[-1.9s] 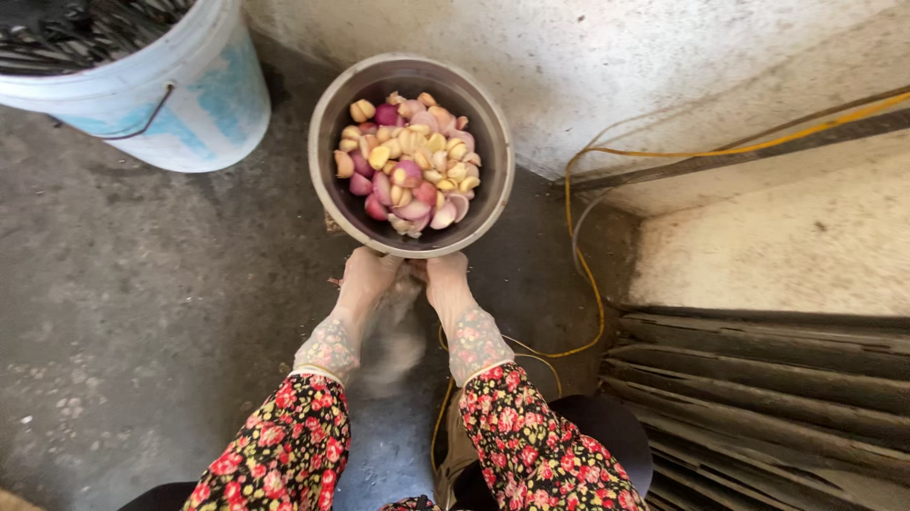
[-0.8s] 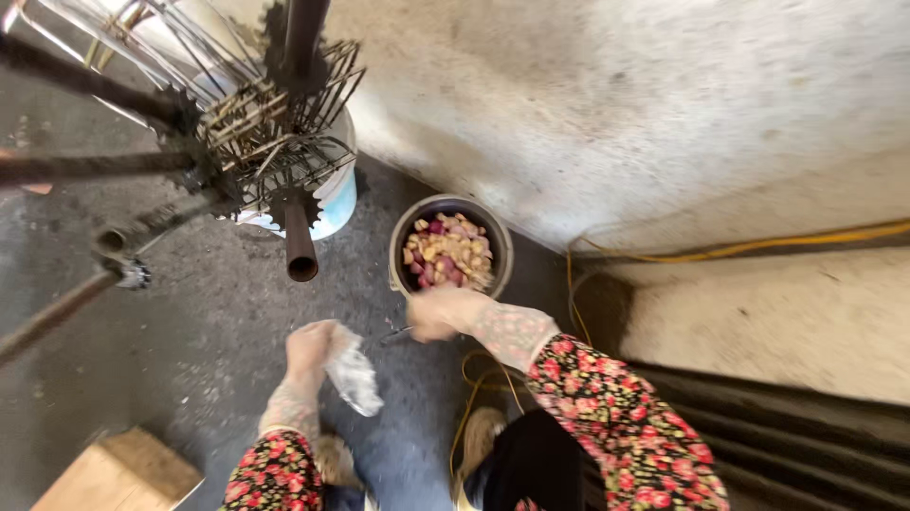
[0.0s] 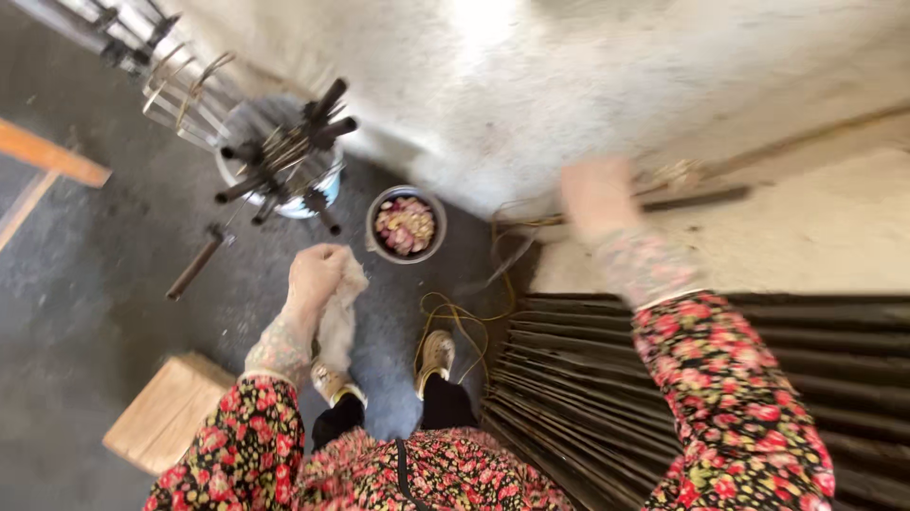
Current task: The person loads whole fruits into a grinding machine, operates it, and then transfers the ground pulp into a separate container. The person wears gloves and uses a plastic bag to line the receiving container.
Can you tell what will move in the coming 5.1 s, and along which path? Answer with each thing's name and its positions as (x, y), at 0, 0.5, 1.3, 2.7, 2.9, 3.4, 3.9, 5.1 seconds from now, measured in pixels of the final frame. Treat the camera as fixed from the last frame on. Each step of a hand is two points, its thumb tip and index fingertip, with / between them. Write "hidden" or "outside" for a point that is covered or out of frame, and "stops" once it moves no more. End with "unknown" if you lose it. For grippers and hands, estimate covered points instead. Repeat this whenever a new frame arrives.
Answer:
clear plastic bag: (338, 312) (312, 379) (245, 271) (353, 272) (303, 264) (361, 377) (588, 305) (659, 248)
black power cord with plug: (515, 255) (357, 296) (438, 245) (407, 240) (358, 238) (487, 237) (532, 129) (613, 93)
yellow power cord with plug: (775, 145) (775, 145) (775, 145) (775, 145) (775, 145) (775, 145) (775, 145) (707, 158)
left hand: (344, 245)/(346, 245) (334, 332)/(325, 314) (225, 196)/(231, 189) (353, 288)/(366, 281) (324, 313)/(335, 301) (391, 262)/(374, 262) (596, 202)/(560, 229) (710, 166)/(682, 188)
right hand: (577, 189)/(582, 191) (378, 286)/(380, 284) (442, 243)/(450, 242) (409, 234)/(411, 215) (353, 219)/(349, 195) (397, 329)/(389, 334) (702, 280)/(677, 265) outside

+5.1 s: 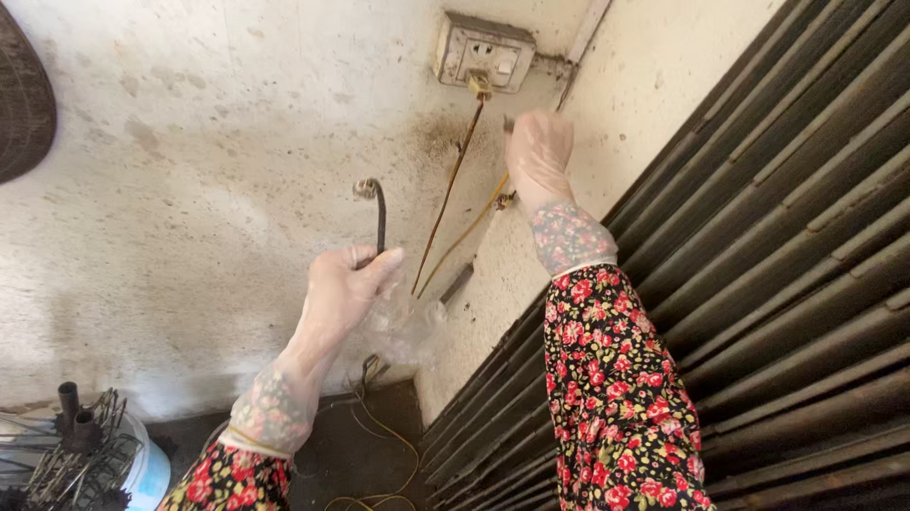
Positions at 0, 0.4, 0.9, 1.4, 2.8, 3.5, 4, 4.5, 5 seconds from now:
round metal bowl: (232, 432) (232, 432) (232, 432) (232, 432) (232, 432) (232, 432) (216, 462) (210, 457) (210, 450)
clear plastic bag: (398, 326) (411, 391) (420, 370) (388, 326) (257, 396) outside (240, 490) (236, 479) (229, 474)
black power cord with plug: (380, 220) (435, 274) (485, 243) (510, 198) (478, 254) (316, 399) stops
yellow power cord with plug: (466, 234) hidden hidden hidden (369, 399) stops
peeled shallots and garlic: (222, 442) (222, 442) (222, 442) (222, 442) (222, 442) (222, 442) (208, 472) (192, 478) (196, 475)
left hand: (396, 258)/(392, 278) (433, 328)/(422, 324) (449, 293)/(440, 286) (401, 242)/(395, 240) (214, 349)/(225, 350) (229, 472)/(211, 474) (231, 447)/(238, 444) (224, 432)/(223, 436) (211, 425)/(209, 427)
right hand: (518, 127)/(524, 133) (433, 198)/(432, 190) (506, 122)/(516, 97) (577, 47)/(581, 37) (412, 291)/(419, 282) (321, 412)/(329, 387) (297, 392)/(294, 376) (241, 438)/(257, 375) (257, 429)/(267, 398)

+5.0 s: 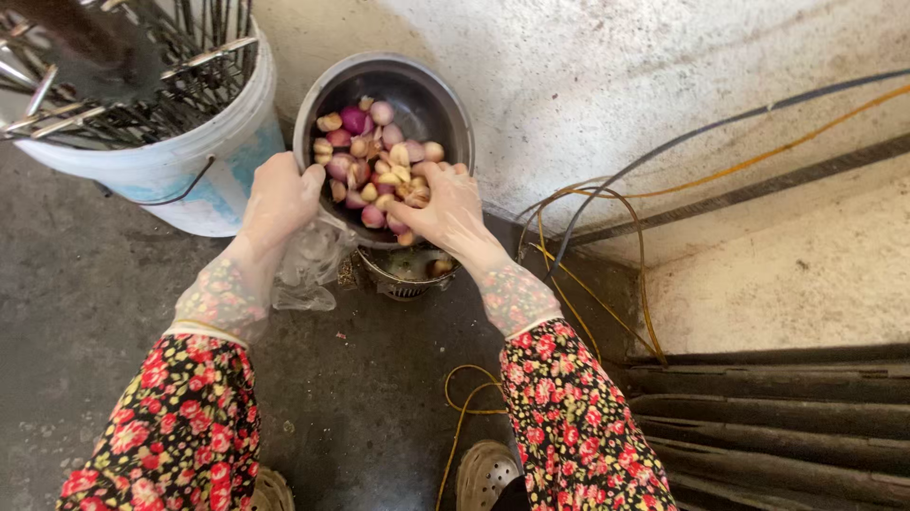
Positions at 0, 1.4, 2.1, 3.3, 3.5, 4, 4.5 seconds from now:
round metal bowl: (384, 149) (348, 125) (337, 118) (418, 219) stops
clear plastic bag: (310, 261) (274, 280) (269, 272) (361, 328) (356, 329) (362, 335) (363, 336)
peeled shallots and garlic: (373, 163) (359, 153) (354, 143) (428, 241) (422, 237) stops
left hand: (317, 166)/(306, 173) (300, 153)/(289, 165) (291, 155)/(288, 158) (350, 259)/(332, 273) (346, 253)/(338, 271) (347, 261)/(346, 272) (346, 262)/(344, 268)
right hand: (388, 210)/(415, 172) (405, 197)/(431, 184) (413, 215)/(431, 204) (495, 217)/(496, 210) stops

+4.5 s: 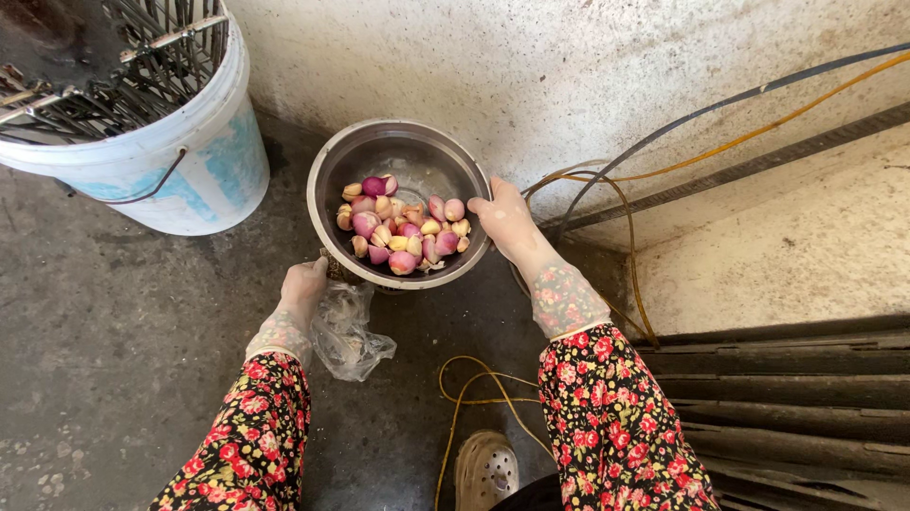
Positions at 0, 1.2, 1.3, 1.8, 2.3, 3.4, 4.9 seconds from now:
round metal bowl: (400, 203) (396, 204) (395, 201) (414, 177) (445, 128) (418, 142) (395, 202)
clear plastic bag: (350, 331) (341, 331) (326, 327) (299, 339) (281, 302) stops
peeled shallots and garlic: (401, 227) (397, 225) (398, 223) (411, 203) (444, 153) (391, 231) (391, 231)
left hand: (324, 259)/(322, 266) (314, 256)/(300, 272) (300, 260)/(284, 276) (259, 282)/(251, 290) (292, 227)/(286, 229) (297, 158)/(317, 160) (315, 240)/(315, 247)
right hand: (473, 201)/(477, 193) (466, 198)/(466, 195) (468, 196)/(466, 195) (485, 176)/(481, 165) (517, 145)/(528, 132) (521, 147)/(514, 119) (471, 201)/(475, 193)

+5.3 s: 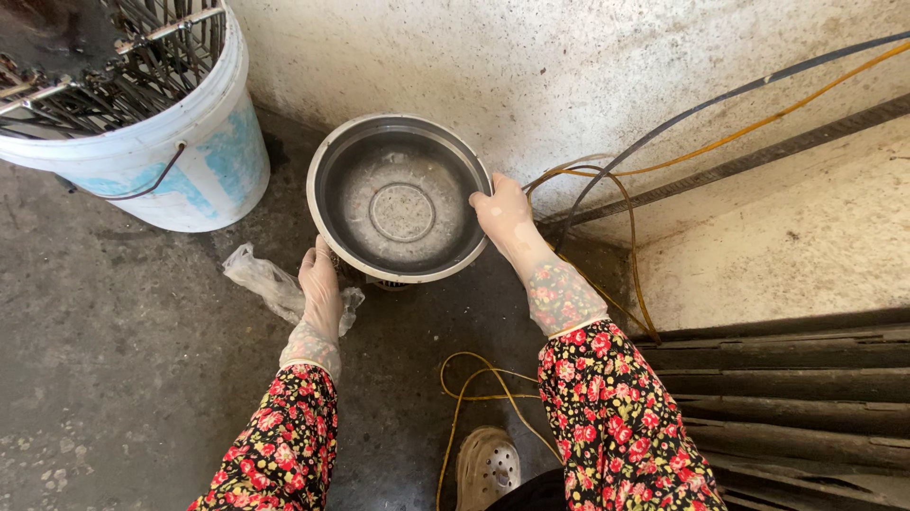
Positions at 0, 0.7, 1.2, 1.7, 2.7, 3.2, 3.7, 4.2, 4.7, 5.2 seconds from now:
round metal bowl: (400, 197) (397, 197) (394, 198) (397, 198) (423, 153) (365, 95) (368, 86) (367, 96) (387, 109) (406, 130)
peeled shallots and garlic: (395, 227) (395, 227) (395, 227) (395, 227) (395, 227) (395, 227) (403, 216) (407, 215) (389, 248) (388, 256)
left hand: (320, 235)/(316, 247) (317, 233)/(314, 247) (317, 236)/(317, 244) (319, 235)/(314, 247) (284, 185)/(303, 203) (312, 154)/(321, 155) (324, 164)/(337, 161) (324, 170)/(337, 166) (333, 168)/(345, 167) (336, 168)/(348, 167)
right hand: (474, 196)/(482, 192) (471, 195)/(481, 187) (470, 197)/(483, 191) (472, 196)/(482, 191) (501, 175)/(499, 169) (464, 136)/(452, 154) (358, 193)/(354, 187) (369, 238)/(360, 235) (389, 251)/(407, 202) (390, 216)/(385, 208)

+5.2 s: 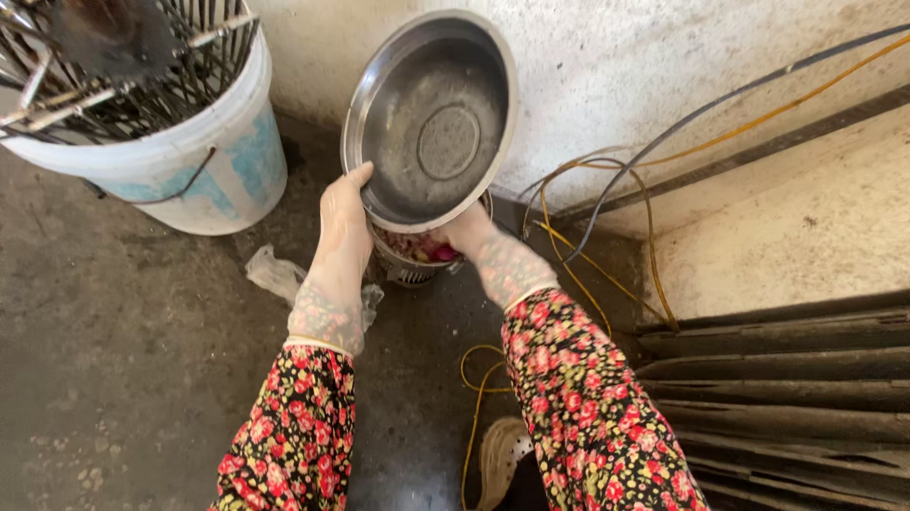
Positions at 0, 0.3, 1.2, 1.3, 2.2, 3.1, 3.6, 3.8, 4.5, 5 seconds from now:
round metal bowl: (429, 121) (409, 105) (397, 114) (393, 110) (398, 119) (413, 174) (423, 186) (419, 186) stops
left hand: (362, 160)/(373, 159) (355, 157)/(368, 155) (345, 162)/(359, 162) (344, 163)/(358, 163) (340, 164)/(352, 164) (342, 164)/(347, 163) (309, 193)/(322, 211) (334, 227)/(339, 241) (335, 230)/(332, 243) (326, 223)/(331, 240)
right hand: (414, 207)/(408, 200) (418, 247)/(429, 212) (430, 189)/(421, 181) (433, 186)/(426, 177) (422, 213)/(414, 167) (514, 138)/(509, 130) (499, 158)/(509, 155) (497, 161)/(504, 159) stops

